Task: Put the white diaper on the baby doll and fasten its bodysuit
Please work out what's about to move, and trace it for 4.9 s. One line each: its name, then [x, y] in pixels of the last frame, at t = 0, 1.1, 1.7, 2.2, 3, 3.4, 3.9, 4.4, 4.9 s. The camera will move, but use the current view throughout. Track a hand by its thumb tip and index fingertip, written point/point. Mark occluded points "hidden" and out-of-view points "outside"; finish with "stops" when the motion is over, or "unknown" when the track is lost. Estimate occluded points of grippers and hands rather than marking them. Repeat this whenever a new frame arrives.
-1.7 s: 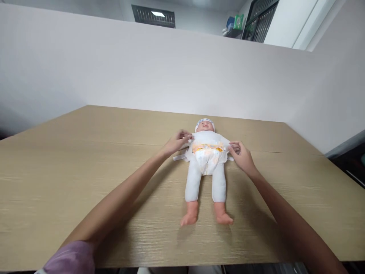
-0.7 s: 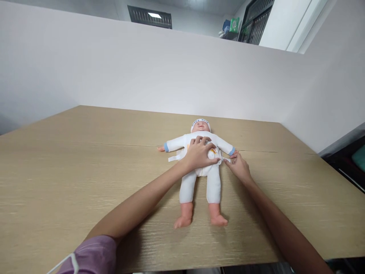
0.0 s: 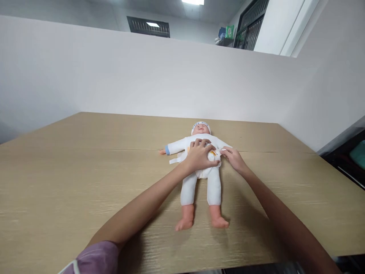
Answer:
left hand: [218, 163]/[215, 150] [218, 162]/[215, 150] [217, 162]/[215, 150] [204, 151]/[205, 142] [178, 152]/[173, 159] [196, 146]/[193, 154] [199, 158]/[189, 153] [197, 160]/[194, 148] [199, 191]/[195, 194]
right hand: [220, 150]/[225, 156] [220, 152]/[223, 159] [213, 154]/[213, 153] [215, 166]/[209, 152] [190, 154]/[198, 153] [191, 155]/[198, 154] [196, 149]/[202, 154] [197, 149]/[201, 144] [213, 183]/[211, 186]

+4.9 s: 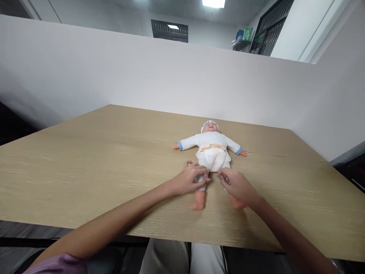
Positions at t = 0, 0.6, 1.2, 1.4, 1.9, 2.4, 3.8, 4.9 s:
baby doll in white bodysuit: [213, 152] [211, 152] [212, 151] [212, 151] [212, 151] [212, 152] [212, 152] outside
white diaper with orange print: [213, 158] [212, 157] [213, 157] [213, 157] [212, 158] [211, 160] [213, 158] outside
left hand: [208, 179]/[204, 182] [208, 169]/[205, 170] [207, 169]/[206, 169] [207, 168]/[206, 168] [207, 168]/[202, 167] [208, 168]/[202, 161] [199, 157]/[195, 154] outside/[185, 272]
right hand: [221, 175]/[218, 178] [215, 174]/[214, 171] [213, 174]/[215, 170] [213, 174]/[214, 170] [215, 170]/[219, 167] [217, 169]/[218, 172] [227, 163]/[231, 160] [255, 220]/[246, 204]

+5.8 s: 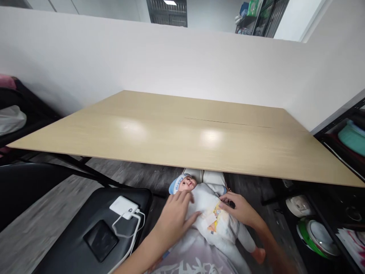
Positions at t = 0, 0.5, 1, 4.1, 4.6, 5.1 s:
baby doll in white bodysuit: [206, 212] [206, 212] [206, 211] [199, 211] [199, 212] [195, 217]
white diaper with orange print: [220, 223] [223, 221] [221, 230] hidden [220, 176] [220, 176]
left hand: [199, 213]/[194, 206] [218, 222]/[218, 219] [206, 232]/[208, 230] [231, 237]/[230, 218] [231, 241]/[228, 220] [186, 257]/[194, 248]
right hand: [221, 203]/[218, 203] [224, 190]/[221, 190] [217, 213]/[219, 217] unknown

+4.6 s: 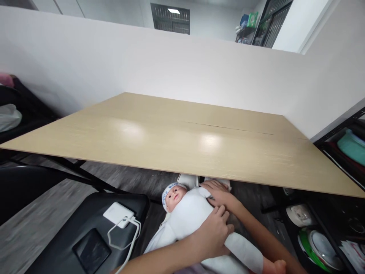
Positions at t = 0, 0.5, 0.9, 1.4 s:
baby doll in white bodysuit: [198, 221] [196, 229] [219, 195] [218, 178]
left hand: [232, 255]/[228, 230] outside/[195, 265] [191, 188]/[188, 167] [195, 166]/[193, 157]
right hand: [208, 198]/[200, 187] [210, 204]/[193, 187] [233, 175]/[233, 164] [244, 170]/[243, 165]

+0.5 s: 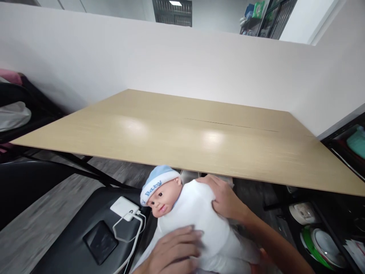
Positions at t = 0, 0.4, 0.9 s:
baby doll in white bodysuit: [200, 225] [223, 192] [222, 176]
left hand: [190, 268]/[200, 259] [195, 185]/[191, 164] [199, 164]/[196, 154]
right hand: [214, 201]/[196, 184] [237, 173]/[238, 161] [248, 168]/[247, 163]

